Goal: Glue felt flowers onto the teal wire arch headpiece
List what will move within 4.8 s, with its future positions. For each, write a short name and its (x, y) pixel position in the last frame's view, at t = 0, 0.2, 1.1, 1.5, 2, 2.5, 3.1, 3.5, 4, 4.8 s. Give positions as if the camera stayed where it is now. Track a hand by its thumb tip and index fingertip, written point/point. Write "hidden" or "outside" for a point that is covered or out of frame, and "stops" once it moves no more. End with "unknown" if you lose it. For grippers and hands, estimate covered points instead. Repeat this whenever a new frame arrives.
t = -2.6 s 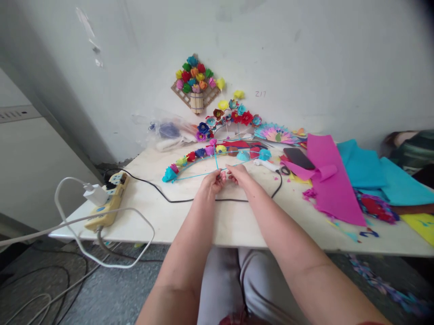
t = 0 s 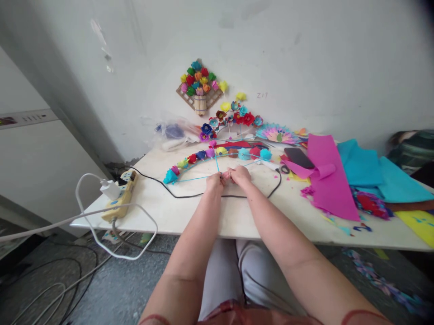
teal wire arch headpiece with felt flowers: (216, 158) (216, 158) (215, 159) (214, 159) (214, 159) (215, 160) (216, 159) (216, 159) (215, 159) (220, 148)
right hand: (228, 169)/(231, 177) (227, 170)/(231, 177) (227, 171)/(229, 173) (229, 170)/(229, 171) (230, 171)/(230, 171) (231, 170)/(231, 170) (231, 169)/(230, 169) (228, 169)/(227, 168) (219, 156)/(218, 155) (220, 146)/(219, 144)

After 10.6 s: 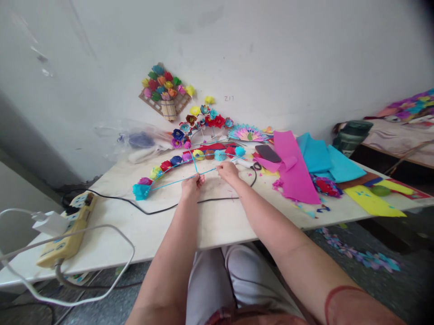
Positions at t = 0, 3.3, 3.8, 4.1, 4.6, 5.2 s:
long pink felt strip: (274, 166) hidden hidden hidden hidden (249, 157)

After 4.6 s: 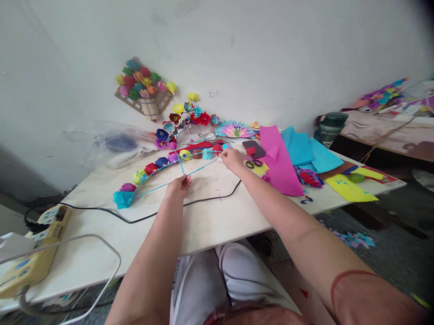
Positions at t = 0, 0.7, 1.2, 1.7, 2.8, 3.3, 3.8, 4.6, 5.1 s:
long pink felt strip: hidden (234, 155) (232, 154) (240, 156) hidden (236, 128) (245, 140) (217, 165) (217, 168)
left hand: (186, 176)/(185, 174) (186, 176)/(185, 174) (185, 176)/(186, 174) (186, 176)/(185, 174) (189, 176)/(188, 173) (187, 177)/(186, 173) (189, 176)/(188, 174) (200, 174)/(201, 172) (199, 173)/(199, 172)
right hand: (221, 154)/(222, 156) (240, 149)/(241, 152) (247, 150)/(247, 151) (259, 149)/(260, 147) unknown

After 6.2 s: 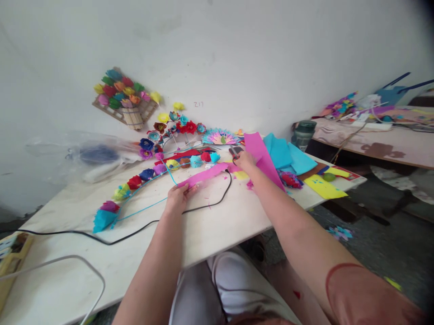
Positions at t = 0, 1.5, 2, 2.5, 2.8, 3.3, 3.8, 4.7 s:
long pink felt strip: (206, 174) (203, 174) (204, 169) (207, 168) (208, 167) (209, 166) (211, 157) (210, 165)
black-handled scissors: (235, 154) (254, 164) (254, 164) (254, 164) (254, 164) (254, 164) (254, 164) hidden
right hand: (237, 161)/(239, 158) (231, 165)/(229, 165) (229, 156)/(226, 153) (237, 160)/(234, 154) (239, 161)/(237, 161) (238, 162)/(239, 159) unknown

